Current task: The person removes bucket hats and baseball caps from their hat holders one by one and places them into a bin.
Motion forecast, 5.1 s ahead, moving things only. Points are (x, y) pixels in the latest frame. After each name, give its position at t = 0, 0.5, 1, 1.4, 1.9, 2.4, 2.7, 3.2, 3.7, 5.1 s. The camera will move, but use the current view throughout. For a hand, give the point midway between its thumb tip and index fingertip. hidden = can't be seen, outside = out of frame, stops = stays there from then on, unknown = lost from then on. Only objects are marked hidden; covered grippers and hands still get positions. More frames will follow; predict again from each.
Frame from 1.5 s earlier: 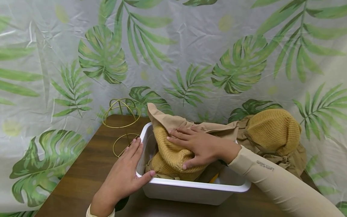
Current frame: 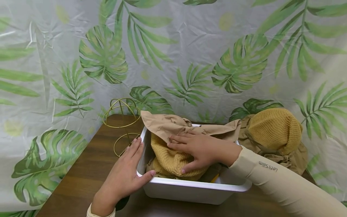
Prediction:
yellow woven bucket hat with beige brim: (179, 147) (181, 150) (181, 150) (182, 152) (181, 154) (182, 155) (183, 158) (182, 155) (183, 152) (180, 154)
right hand: (177, 156) (166, 136) (160, 144) (160, 149) (160, 154) (160, 157) (161, 161) (163, 151) (190, 125) (184, 150)

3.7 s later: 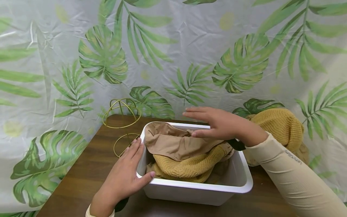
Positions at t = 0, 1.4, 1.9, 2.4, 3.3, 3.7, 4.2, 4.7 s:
yellow woven bucket hat with beige brim: (183, 152) (180, 154) (179, 157) (179, 160) (182, 157) stops
right hand: (190, 125) (184, 150) (179, 157) (179, 163) (180, 148) (196, 132) (216, 138) (208, 147)

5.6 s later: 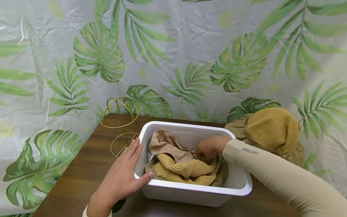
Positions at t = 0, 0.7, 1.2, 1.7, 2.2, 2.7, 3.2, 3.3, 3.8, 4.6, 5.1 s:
yellow woven bucket hat with beige brim: (180, 158) (188, 154) stops
yellow woven bucket hat with khaki brim: (269, 136) (269, 136) (269, 136) (269, 136) (269, 136) (276, 136) (274, 135) (274, 136) (276, 134) (282, 134) (287, 133)
right hand: (208, 159) (223, 123) (283, 106) (288, 110) (284, 111) (280, 111) (281, 111) (281, 111) (282, 110) (286, 106) (292, 103)

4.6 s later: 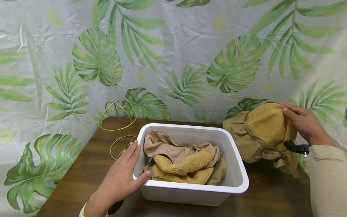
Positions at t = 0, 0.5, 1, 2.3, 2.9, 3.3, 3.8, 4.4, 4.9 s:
yellow woven bucket hat with khaki brim: (265, 133) (269, 132) (270, 129) (265, 122) (258, 125) (250, 127) (237, 124) (216, 138) (207, 148)
right hand: (281, 105) (286, 102) (288, 98) (294, 89) (288, 86) (281, 83) (269, 85) (235, 96) (214, 105)

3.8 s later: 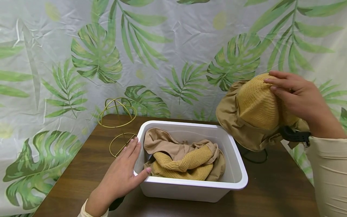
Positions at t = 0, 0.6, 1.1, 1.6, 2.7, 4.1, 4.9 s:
yellow woven bucket hat with khaki brim: (256, 112) (226, 131) (214, 144) (218, 146) (211, 140) (185, 143) (184, 145)
right hand: (269, 84) (235, 93) (215, 103) (224, 109) (215, 100) (187, 105) (180, 129)

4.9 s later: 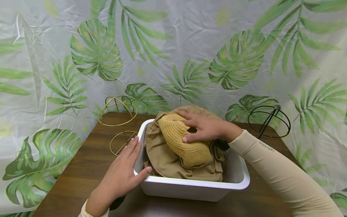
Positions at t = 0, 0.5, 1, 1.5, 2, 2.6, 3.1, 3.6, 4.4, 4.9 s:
yellow woven bucket hat with khaki brim: (185, 145) (186, 145) (185, 144) hidden hidden (184, 147) (184, 147) (183, 148) (182, 151) (182, 153)
right hand: (181, 128) (175, 141) (172, 150) unknown

